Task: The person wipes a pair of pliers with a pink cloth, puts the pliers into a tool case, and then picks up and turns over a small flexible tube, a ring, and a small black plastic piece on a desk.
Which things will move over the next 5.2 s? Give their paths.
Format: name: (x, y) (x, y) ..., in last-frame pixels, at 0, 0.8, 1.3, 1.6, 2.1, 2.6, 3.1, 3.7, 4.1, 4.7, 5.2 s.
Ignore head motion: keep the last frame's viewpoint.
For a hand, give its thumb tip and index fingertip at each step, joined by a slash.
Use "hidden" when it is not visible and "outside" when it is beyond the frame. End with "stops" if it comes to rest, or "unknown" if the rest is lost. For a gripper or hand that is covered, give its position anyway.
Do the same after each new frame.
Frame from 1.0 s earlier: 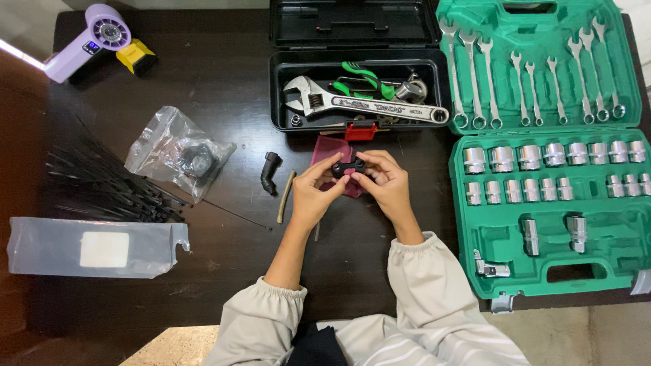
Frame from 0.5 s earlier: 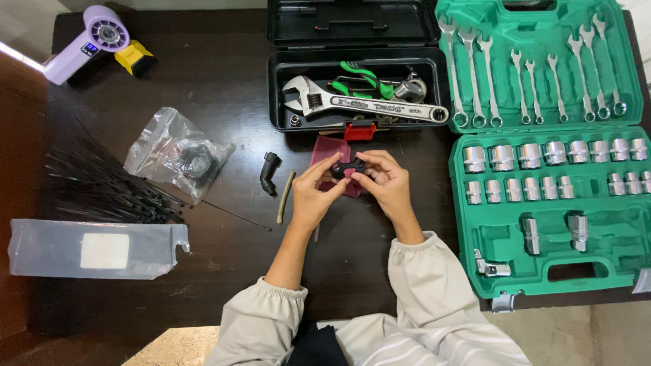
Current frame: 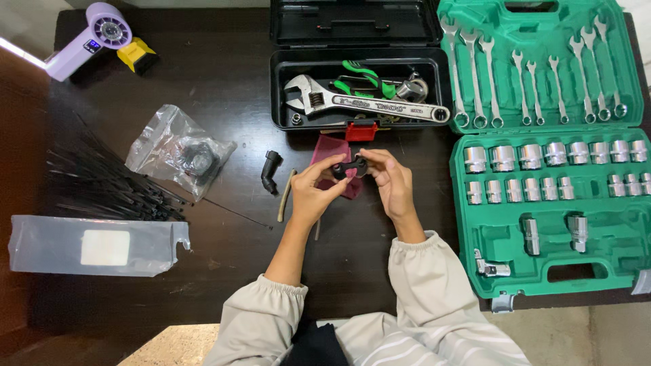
small black plastic piece: (349, 167) (345, 168) (342, 168) (342, 166) (337, 164) (336, 167) (335, 162) (349, 167) stops
left hand: (346, 180)/(340, 156) (345, 180)/(336, 158) (344, 179)/(337, 157) (341, 178)/(335, 157) (337, 176)/(327, 154) (340, 177)/(330, 155) (337, 174)/(326, 152) (345, 184)/(340, 156) stops
right hand: (391, 158)/(366, 152) (390, 166)/(356, 150) (383, 168)/(355, 149) (375, 176)/(361, 142) (343, 187)/(355, 142) (332, 193)/(350, 147) (350, 183)/(359, 145) (356, 177)/(362, 152) (359, 177)/(362, 153) (359, 173)/(360, 163) (366, 177)/(360, 171)

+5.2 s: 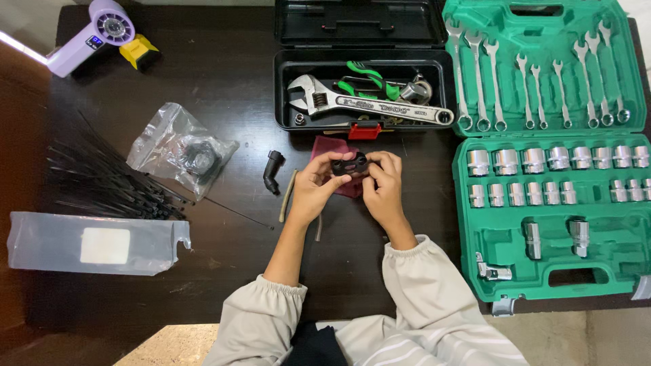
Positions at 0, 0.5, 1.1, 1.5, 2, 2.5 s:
small black plastic piece: (350, 166) (349, 167) (347, 170) (350, 181) (352, 186) (353, 186)
left hand: (346, 178)/(341, 155) (346, 179)/(344, 152) (342, 182)/(339, 148) (347, 193)/(343, 174) (351, 198)/(346, 180) (350, 198)/(346, 178)
right hand: (369, 176)/(362, 169) (362, 177)/(361, 156) (350, 186)/(355, 154) (353, 190)/(355, 175) (354, 196)/(355, 179) (356, 196)/(355, 176)

